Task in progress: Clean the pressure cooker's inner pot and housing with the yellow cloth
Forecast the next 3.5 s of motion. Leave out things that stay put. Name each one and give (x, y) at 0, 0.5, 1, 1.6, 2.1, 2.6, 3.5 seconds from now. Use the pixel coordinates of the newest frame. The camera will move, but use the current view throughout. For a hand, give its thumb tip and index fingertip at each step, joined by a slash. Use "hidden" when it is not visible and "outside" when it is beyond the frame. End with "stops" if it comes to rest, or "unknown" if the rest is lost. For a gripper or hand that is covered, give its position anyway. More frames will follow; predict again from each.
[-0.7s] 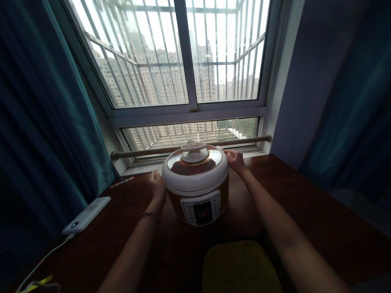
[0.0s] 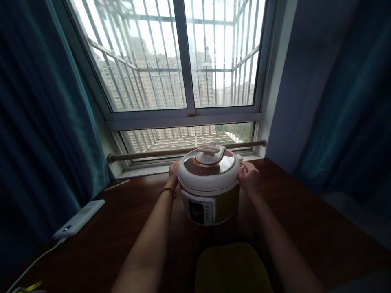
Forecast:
left hand: (180, 159)/(183, 162) (172, 174)/(175, 170) (171, 175)/(174, 170) (175, 171)/(181, 168) stops
right hand: (243, 166)/(239, 162) (243, 159)/(236, 157) stops

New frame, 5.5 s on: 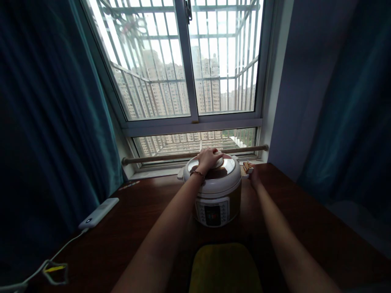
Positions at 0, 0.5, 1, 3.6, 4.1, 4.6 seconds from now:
round pressure cooker lid: (213, 172) (213, 171) (212, 172) (139, 254) (144, 247) (141, 246)

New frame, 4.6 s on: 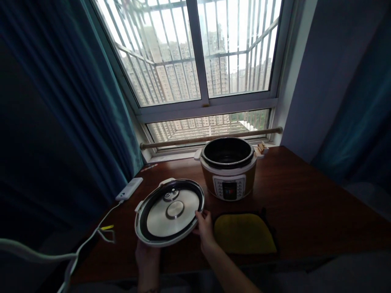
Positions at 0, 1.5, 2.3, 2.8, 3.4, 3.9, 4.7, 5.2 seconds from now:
yellow cloth: (244, 233) (247, 235) (261, 178) (268, 151) (265, 151) (260, 153) (282, 123) (343, 262)
black-lined inner pot: (228, 152) (228, 152) (228, 152) (228, 152) (227, 151) (228, 150) (232, 120) (269, 252)
left hand: (146, 228)/(162, 220) (196, 249)/(195, 237) (211, 243)/(215, 228) (206, 152)/(204, 159) (207, 155)/(204, 159) (205, 150)/(203, 155) (186, 116)/(184, 125) (211, 240)/(203, 253)
right hand: (198, 211)/(201, 210) (223, 245)/(220, 225) unknown

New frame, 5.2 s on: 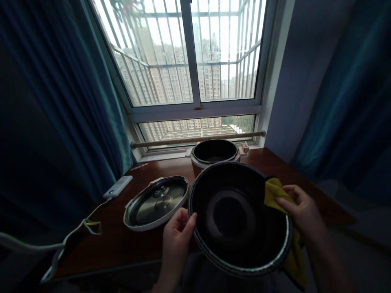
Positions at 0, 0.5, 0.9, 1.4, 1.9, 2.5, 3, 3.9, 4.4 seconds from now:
yellow cloth: (287, 220) (259, 216) (256, 209) (251, 196) (255, 200) (259, 186) (244, 209) (229, 229) (248, 214)
black-lined inner pot: (238, 217) (225, 220) (224, 215) (224, 200) (227, 204) stops
left hand: (196, 213)/(189, 224) (196, 222)/(189, 234) (197, 216)/(191, 228) (199, 202)/(195, 211) (201, 208)/(197, 218) stops
right hand: (274, 196)/(280, 190) (254, 204)/(258, 200) (252, 199)/(255, 196) (247, 187)/(251, 184) (251, 190)/(254, 188) (259, 182)/(256, 181) (246, 205)/(250, 215) (226, 222)/(229, 235) (247, 203)/(251, 211)

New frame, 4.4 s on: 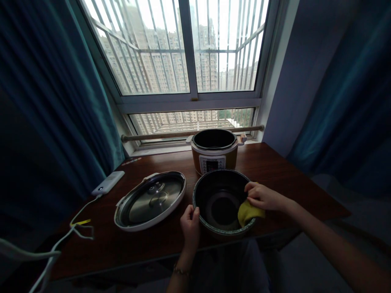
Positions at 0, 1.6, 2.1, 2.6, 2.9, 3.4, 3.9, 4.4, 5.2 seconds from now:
yellow cloth: (249, 212) hidden (242, 205) (243, 181) (243, 169) (244, 225) (220, 234) (200, 213) (218, 176)
left hand: (197, 207)/(195, 218) (196, 208)/(196, 219) (197, 208)/(196, 219) (197, 209)/(196, 220) (198, 209)/(195, 220) (198, 209)/(197, 219) (206, 220)/(200, 216) (223, 225)/(225, 226) (210, 182)/(220, 181)

